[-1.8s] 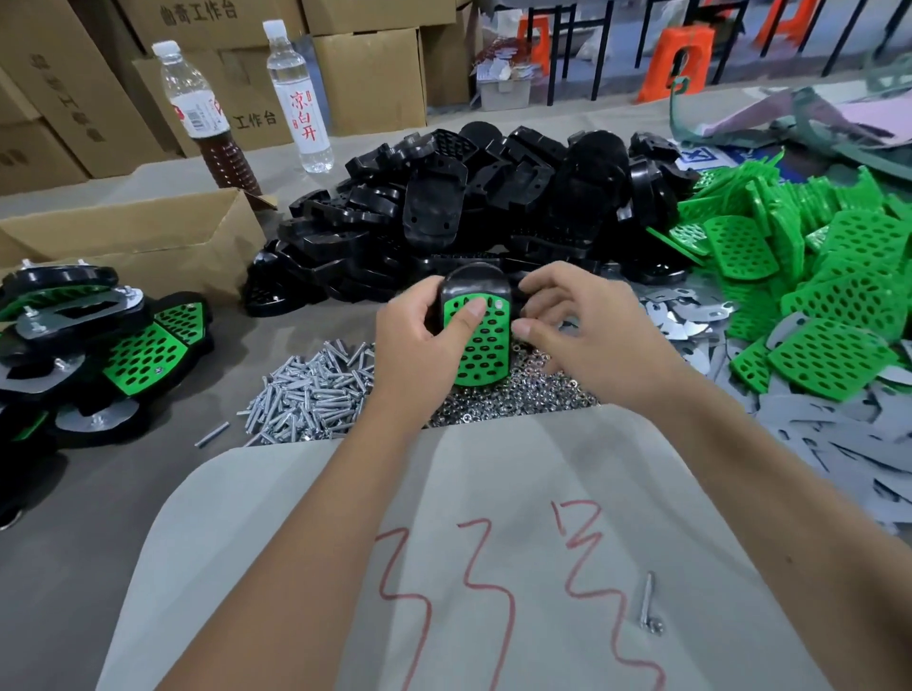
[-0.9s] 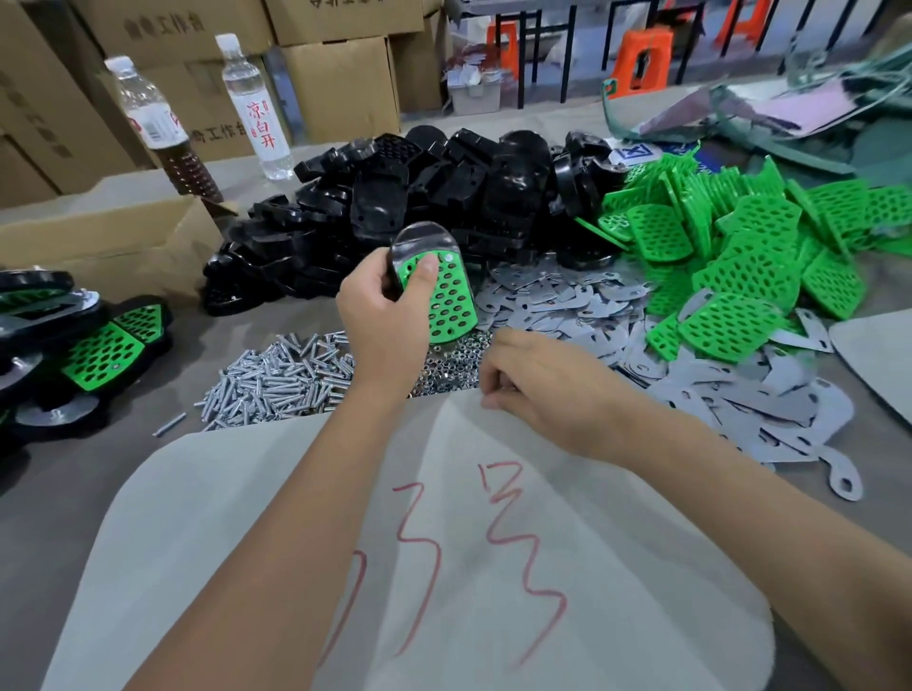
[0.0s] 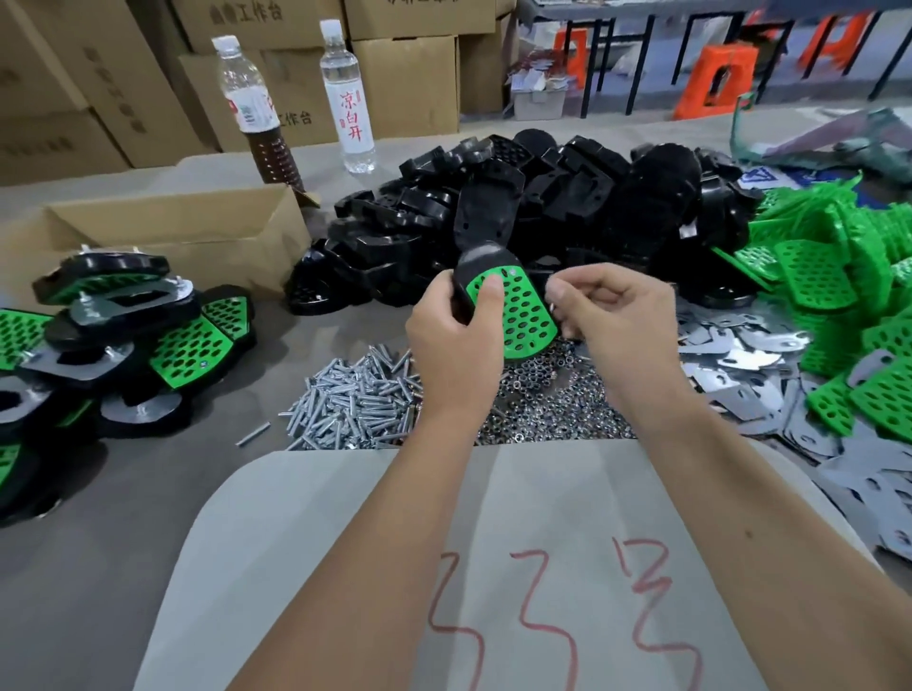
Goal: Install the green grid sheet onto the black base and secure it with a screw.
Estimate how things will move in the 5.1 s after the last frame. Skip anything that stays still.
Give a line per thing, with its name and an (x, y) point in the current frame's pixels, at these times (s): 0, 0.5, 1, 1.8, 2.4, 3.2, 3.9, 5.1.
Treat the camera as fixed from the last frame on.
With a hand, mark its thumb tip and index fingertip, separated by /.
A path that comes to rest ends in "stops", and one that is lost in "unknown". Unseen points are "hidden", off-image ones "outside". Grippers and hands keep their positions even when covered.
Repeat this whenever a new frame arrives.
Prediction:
black plastic base: (499, 291) (524, 288) (524, 292) (521, 286) (514, 285) (553, 296) (493, 277) (514, 287)
green grid sheet: (514, 312) (543, 313) (543, 318) (534, 300) (530, 304) (560, 319) (505, 293) (525, 301)
left hand: (489, 279)/(490, 296) (534, 303)/(533, 292) (541, 306)/(530, 296) (531, 317)/(532, 273) (524, 315)/(517, 273) (532, 296)/(549, 274) (457, 276)/(475, 273) (520, 305)/(503, 278)
right hand: (549, 287)/(550, 282) (544, 294)/(553, 268) (548, 289)/(549, 274) (544, 293)/(539, 299) (532, 297)/(535, 300) (530, 300)/(549, 269) (484, 400)/(485, 396) (565, 313)/(557, 315)

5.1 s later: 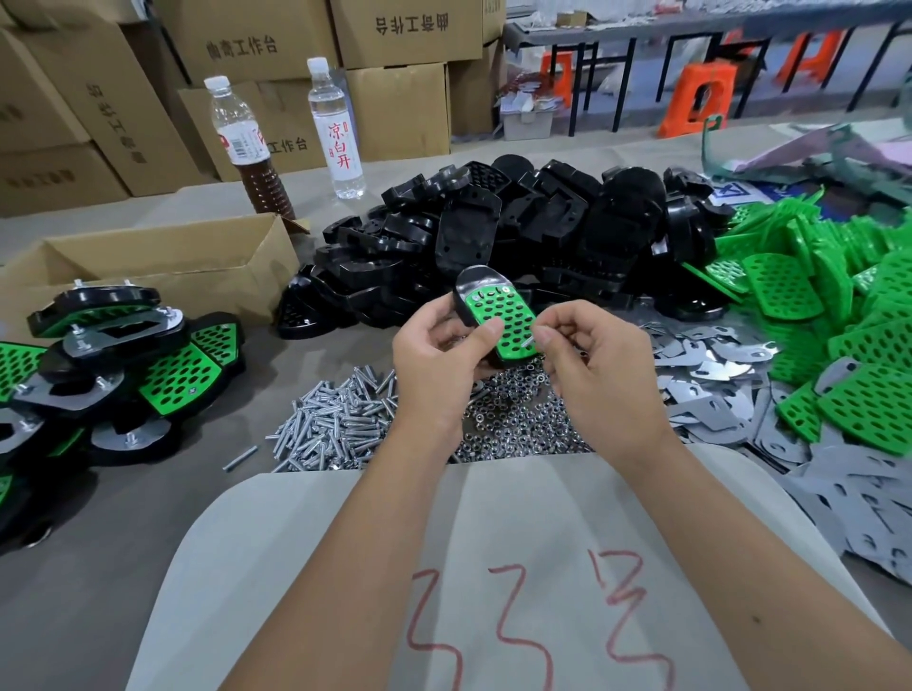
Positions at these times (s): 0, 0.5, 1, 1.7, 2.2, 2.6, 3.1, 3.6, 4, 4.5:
left hand: (497, 325)/(482, 299) (497, 335)/(475, 303) (488, 338)/(468, 303) (483, 335)/(462, 304) (479, 335)/(465, 307) (479, 336)/(464, 307) (477, 333)/(459, 305) (476, 331)/(461, 302) stops
right hand: (541, 331)/(532, 334) (533, 342)/(532, 346) (531, 343)/(529, 349) (527, 331)/(527, 336) (527, 334)/(530, 341) (525, 333)/(530, 343) (522, 332)/(529, 343) (520, 333)/(528, 344) (524, 337)/(535, 348) (531, 308)/(527, 320)

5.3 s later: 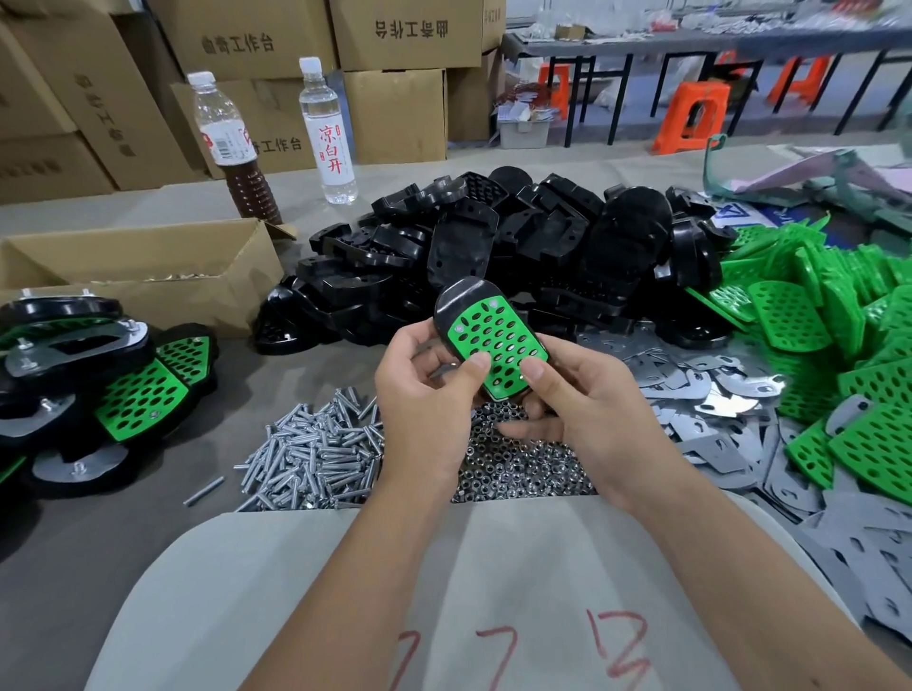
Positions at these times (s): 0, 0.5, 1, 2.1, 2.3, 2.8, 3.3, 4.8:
black plastic base: (489, 332) (506, 351) (538, 373) (523, 409) (523, 408) (518, 413) (523, 409) (539, 419)
left hand: (481, 356)/(458, 327) (471, 324)/(474, 327) (530, 329)/(536, 320) (515, 346)/(511, 373) (506, 345)/(512, 369) (510, 342)/(544, 351) (526, 342)/(550, 370) (524, 350)/(513, 388)
right hand: (521, 360)/(496, 343) (502, 386)/(511, 310) (571, 331)/(551, 324) (538, 366)/(511, 359) (551, 341)/(509, 361) (551, 340)/(556, 387) (548, 342)/(547, 387) (550, 343)/(550, 397)

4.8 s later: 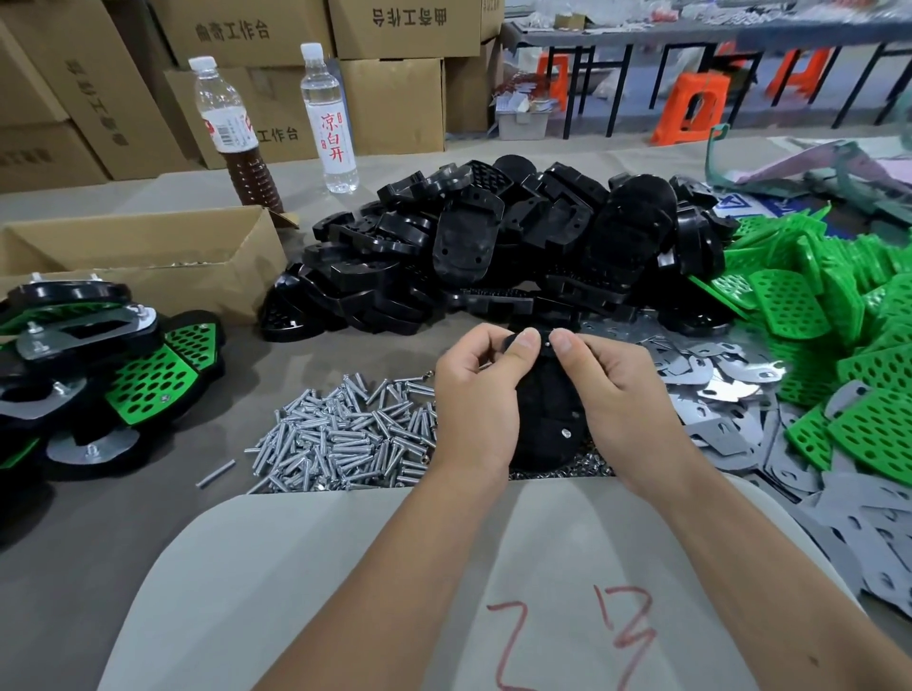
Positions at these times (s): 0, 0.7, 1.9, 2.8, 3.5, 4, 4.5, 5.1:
black plastic base: (546, 403) (556, 357) (537, 339) (556, 319) (539, 332) (580, 327) (548, 352) (542, 362)
green grid sheet: hidden (561, 345) (551, 333) (537, 318) (520, 331) (557, 321) hidden hidden
silver screw: hidden (549, 333) hidden hidden hidden hidden (553, 403) (547, 415)
left hand: (531, 336)/(519, 373) (547, 343)/(529, 333) (551, 367)/(539, 348) (493, 319)/(502, 336) (476, 335)/(485, 331) (529, 316)/(550, 345) (527, 357)/(537, 347) (527, 359)/(530, 349)
right hand: (558, 327)/(555, 382) (536, 376)/(540, 328) (564, 326)/(577, 361) (585, 323)/(572, 330) (574, 322)/(562, 333) (580, 322)/(586, 283) (571, 329)/(554, 317) (573, 342)/(578, 296)

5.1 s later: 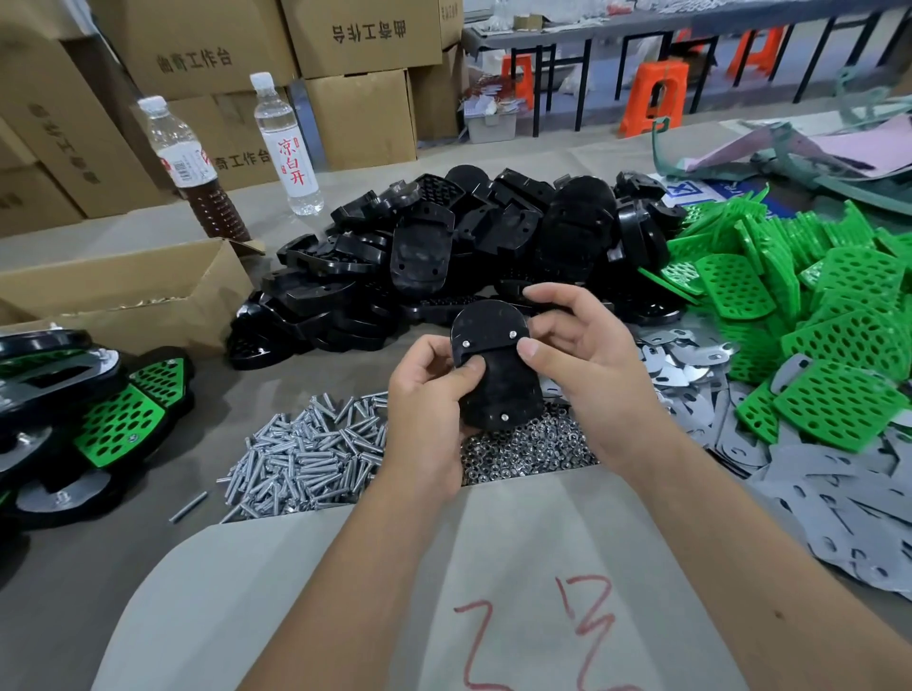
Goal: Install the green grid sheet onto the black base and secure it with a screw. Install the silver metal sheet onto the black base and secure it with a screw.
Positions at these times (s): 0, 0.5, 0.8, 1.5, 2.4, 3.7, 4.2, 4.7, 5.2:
black plastic base: (496, 366) (499, 364) (507, 354) (701, 384) (635, 375) (472, 364) (471, 370) (476, 366) (478, 374)
silver screw: (504, 417) (520, 413) (532, 403) (707, 431) (639, 421) hidden hidden hidden (493, 427)
silver L-shaped metal sheet: hidden hidden hidden hidden (785, 317) (491, 370) (489, 373) (496, 359) (493, 368)
left hand: (482, 364)/(483, 355) (498, 356)/(474, 364) (508, 346)/(479, 359) (697, 376)/(681, 361) (642, 368)/(618, 350) (481, 360)/(453, 354) (477, 369)/(449, 359) (487, 359)/(455, 356) (489, 369)/(460, 361)
right hand: (521, 345)/(523, 299) (521, 339)/(531, 315) (524, 329)/(555, 330) (783, 479)/(785, 467) (806, 314)/(804, 298) (490, 348)/(479, 329) (482, 357)/(482, 335) (497, 342)/(506, 329) (496, 347)/(494, 337)

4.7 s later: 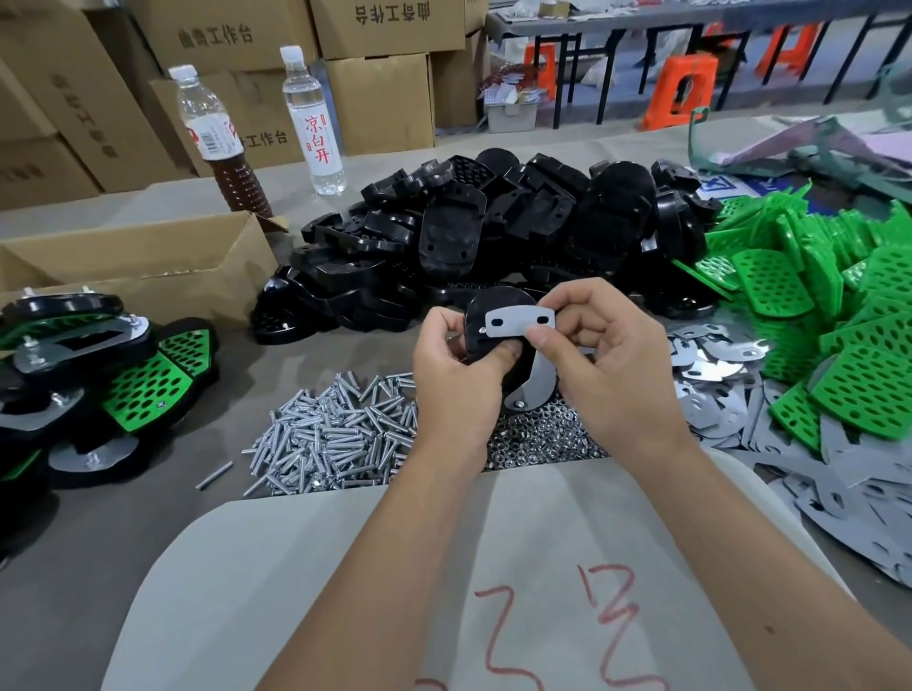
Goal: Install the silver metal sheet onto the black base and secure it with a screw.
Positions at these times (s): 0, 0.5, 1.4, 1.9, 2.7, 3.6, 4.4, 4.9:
black plastic base: (507, 349) (509, 357) (510, 368) (506, 369) (526, 347) (511, 329) (513, 333) (512, 347)
silver screw: hidden (522, 411) (538, 420) (531, 420) (554, 393) (560, 352) (561, 351) (570, 356)
silver L-shaped metal sheet: (530, 342) (526, 351) (527, 362) (521, 363) (546, 346) (518, 312) (522, 314) (524, 327)
left hand: (518, 343)/(484, 338) (518, 353)/(491, 344) (465, 318)/(497, 340) (455, 318)/(492, 343) (506, 317)/(511, 346) (467, 319)/(470, 336) (468, 319)/(475, 339) (480, 327)/(495, 323)
right hand: (532, 325)/(542, 312) (531, 331)/(530, 320) (525, 344)/(520, 330) (522, 342)/(517, 327) (545, 330)/(540, 299) (555, 325)/(545, 316) (558, 327)/(545, 326) (558, 329)/(542, 325)

